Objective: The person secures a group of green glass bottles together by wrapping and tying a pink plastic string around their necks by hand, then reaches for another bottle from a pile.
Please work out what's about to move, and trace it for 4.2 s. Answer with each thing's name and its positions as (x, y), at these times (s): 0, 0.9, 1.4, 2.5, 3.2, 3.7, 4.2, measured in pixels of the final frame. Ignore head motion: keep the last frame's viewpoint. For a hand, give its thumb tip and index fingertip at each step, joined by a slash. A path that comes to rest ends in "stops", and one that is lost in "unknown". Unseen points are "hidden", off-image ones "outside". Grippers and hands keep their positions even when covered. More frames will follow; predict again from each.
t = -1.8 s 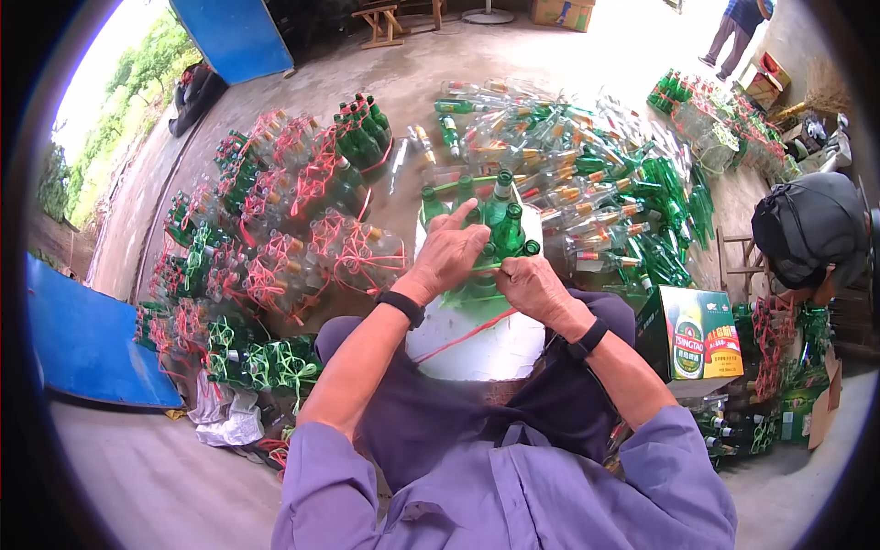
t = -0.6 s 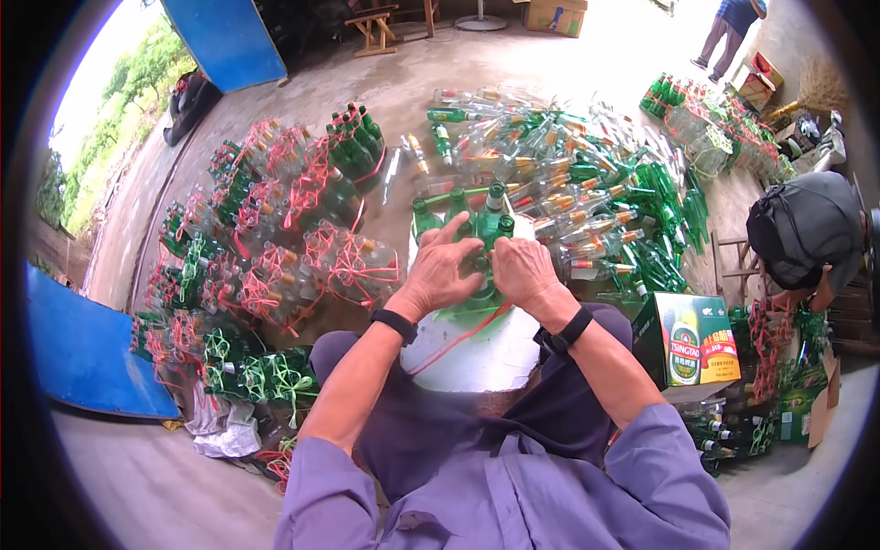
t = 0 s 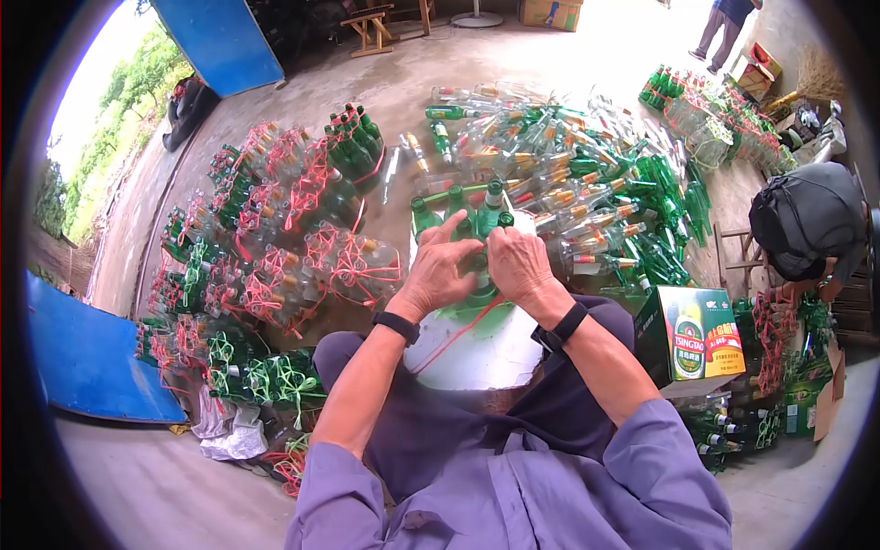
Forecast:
bundle of green glass bottles: (465, 236) (467, 241) (464, 243) (451, 242) (450, 243) (447, 239) (451, 236)
pink plastic string: (470, 323) (502, 343) (477, 322) (476, 312) (464, 306) (465, 293) (461, 285)
left hand: (471, 276)/(481, 248) (474, 278)/(468, 277) (469, 269)/(469, 268) (461, 261)/(462, 267) (456, 261)/(456, 269) stops
right hand: (496, 250)/(500, 248) (504, 287)/(518, 301) (492, 308)/(493, 299) (480, 277)/(484, 269) (475, 292)/(482, 283) (471, 202)/(470, 198) (453, 199)/(454, 191)

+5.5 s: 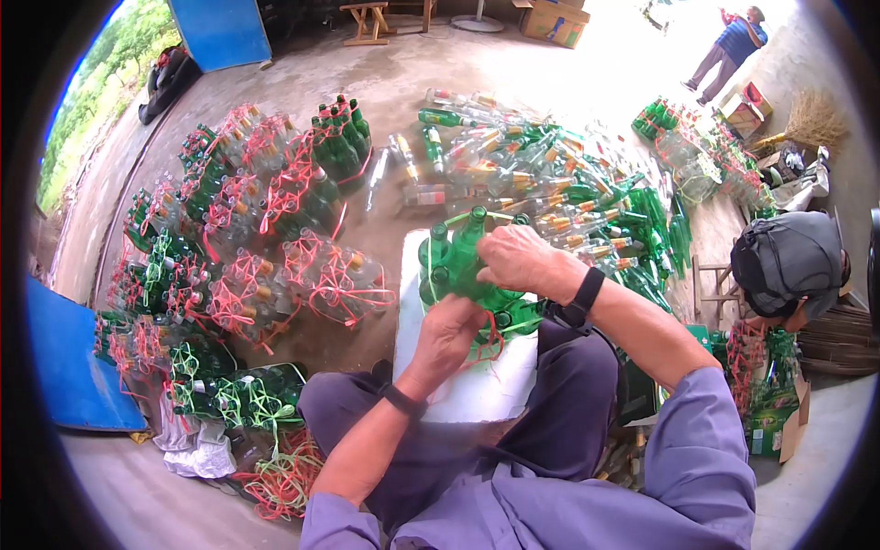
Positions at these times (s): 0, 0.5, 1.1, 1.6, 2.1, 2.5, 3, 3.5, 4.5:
bundle of green glass bottles: (476, 272) (480, 272) (487, 277) (485, 283) (488, 279) (489, 280) (500, 282) (521, 297) (518, 287)
pink plastic string: (490, 337) (493, 338) (495, 351) (491, 355) (490, 363) (492, 368) (504, 359) (513, 362) (514, 357)
right hand: (479, 277)/(500, 263) (493, 260)/(495, 259) (485, 263)/(497, 254) (517, 329)/(512, 318) (508, 346)/(509, 338) (510, 355)/(513, 347) (542, 336)/(539, 336) (641, 376)/(641, 367) (590, 386)/(586, 386)

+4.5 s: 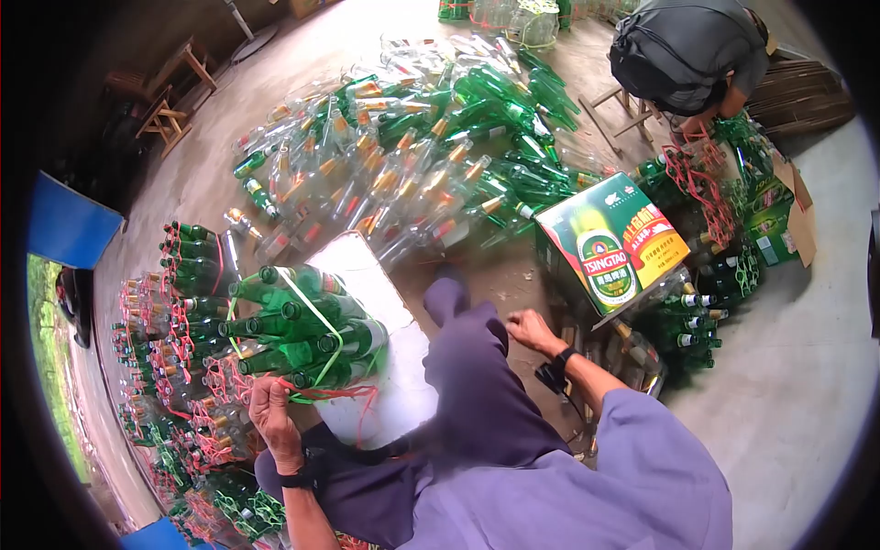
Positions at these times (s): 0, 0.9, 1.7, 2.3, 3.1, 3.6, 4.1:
bundle of green glass bottles: (305, 330) (301, 324) (271, 337) (258, 350) (249, 351) (249, 353) (262, 334)
pink plastic string: (346, 395) (337, 385) (316, 401) (296, 406) (252, 393) (255, 393) (285, 388)
left hand: (273, 381)/(285, 390) (278, 381)/(284, 391) (283, 389)/(286, 394) (280, 390)/(282, 395) (280, 391)/(277, 395) (283, 396)/(278, 398) (285, 387)/(281, 390)
right hand: (510, 326)/(511, 325) (542, 313)/(542, 304) (614, 492)/(607, 492) (582, 471)/(581, 465) (551, 453)/(557, 446) (554, 455)/(560, 447) (639, 342)/(624, 339)

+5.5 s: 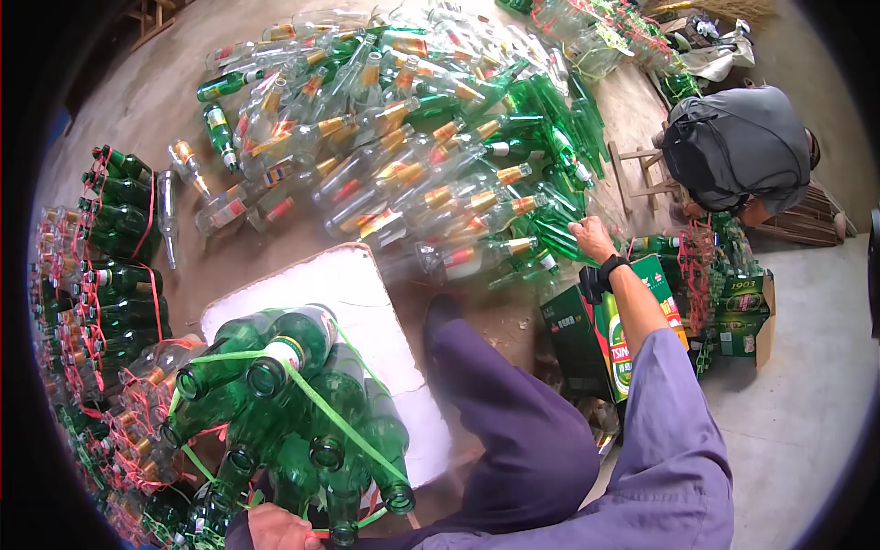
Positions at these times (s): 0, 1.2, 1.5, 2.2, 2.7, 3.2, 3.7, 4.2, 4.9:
bundle of green glass bottles: (296, 412) (278, 508) (282, 523) (272, 515) stops
pink plastic string: (337, 529) outside outside outside outside outside outside outside outside
single green glass bottle: (561, 231) (693, 232) outside outside outside outside outside outside outside
left hand: (308, 530)/(309, 531) (314, 546)/(315, 549) outside (318, 546)/outside (318, 547)/outside (319, 544)/(316, 547) (320, 546)/(312, 548) (318, 541)/(312, 546) (320, 541)/(318, 549)
right hand: (569, 227)/(580, 237) (810, 291)/(791, 298) unknown

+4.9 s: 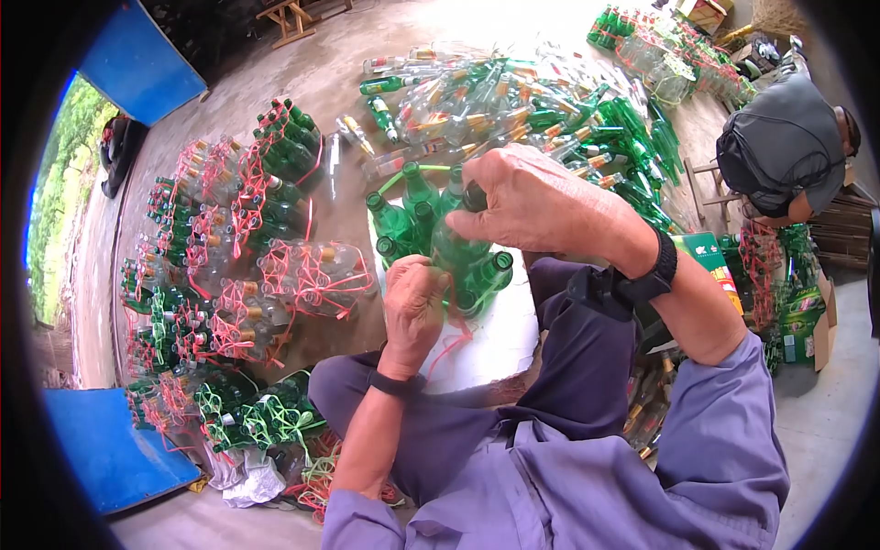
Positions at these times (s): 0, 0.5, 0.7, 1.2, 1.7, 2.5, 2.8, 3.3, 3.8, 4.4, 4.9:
bundle of green glass bottles: (432, 236) (430, 236) (428, 235) (428, 235) (422, 237) (432, 248) (431, 250) (435, 250) (439, 251) (443, 251) (444, 242)
pink plastic string: (458, 333) (459, 335) (457, 335) (452, 338) (448, 334) (464, 333) (500, 343) (502, 336) (507, 341) (517, 370) (513, 360)
single green glass bottle: (459, 239) (452, 247) (445, 250) (444, 254) (439, 257) hidden hidden hidden hidden hidden hidden
left hand: (446, 278)/(442, 281) (442, 281)/(439, 283) (442, 282)/(438, 283) (445, 283)/(442, 282) (440, 284)/(437, 285) (446, 286)/(443, 285) (442, 286)/(441, 287) (453, 288)/(444, 289) (439, 284)/(444, 282) (432, 284)/(442, 275) (471, 290)/(485, 267)
right hand: (462, 219)/(502, 208) (446, 242)/(481, 220) (439, 243)/(473, 223) (441, 264)/(467, 248) (440, 259)/(458, 250) (459, 283)/(452, 273) (456, 279)/(452, 282) (474, 271)/(492, 274) (488, 276)/(505, 280) (499, 292)/(516, 303) (469, 291)/(489, 306)

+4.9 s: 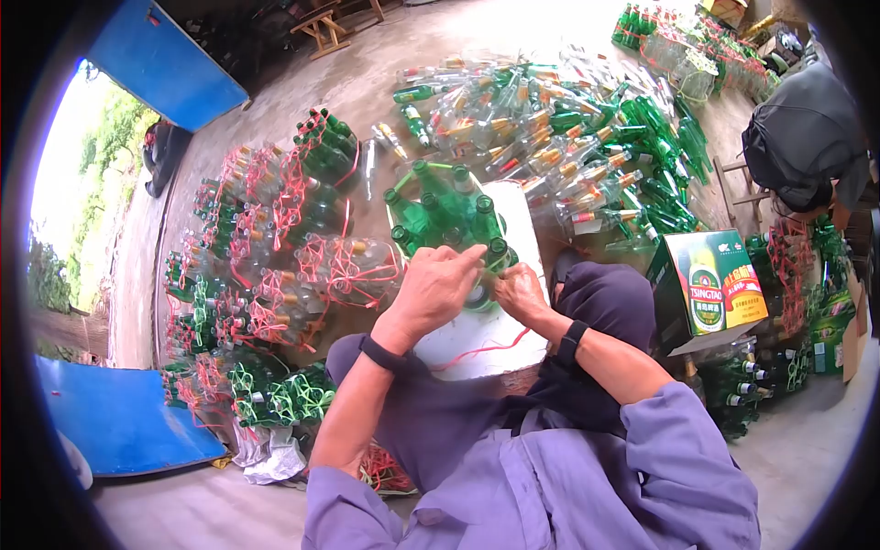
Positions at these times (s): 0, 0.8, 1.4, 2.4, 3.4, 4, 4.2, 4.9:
pink plastic string: (512, 342) (506, 338) (488, 320) (471, 272) (488, 291) (497, 294) (498, 295) (507, 321)
left hand: (467, 271)/(480, 250) (470, 269)/(484, 239) (445, 264)/(459, 244) (438, 220)/(448, 218) (475, 291)/(475, 235) (472, 289)/(471, 234) (472, 285)/(469, 237) (469, 288)/(468, 241)
right hand: (475, 277)/(497, 294) (478, 271)/(494, 299) (484, 275)/(483, 290) (481, 269)/(476, 278) (493, 282)/(497, 302) (498, 288)/(507, 306) (501, 290)/(511, 305) (512, 278)/(525, 283)

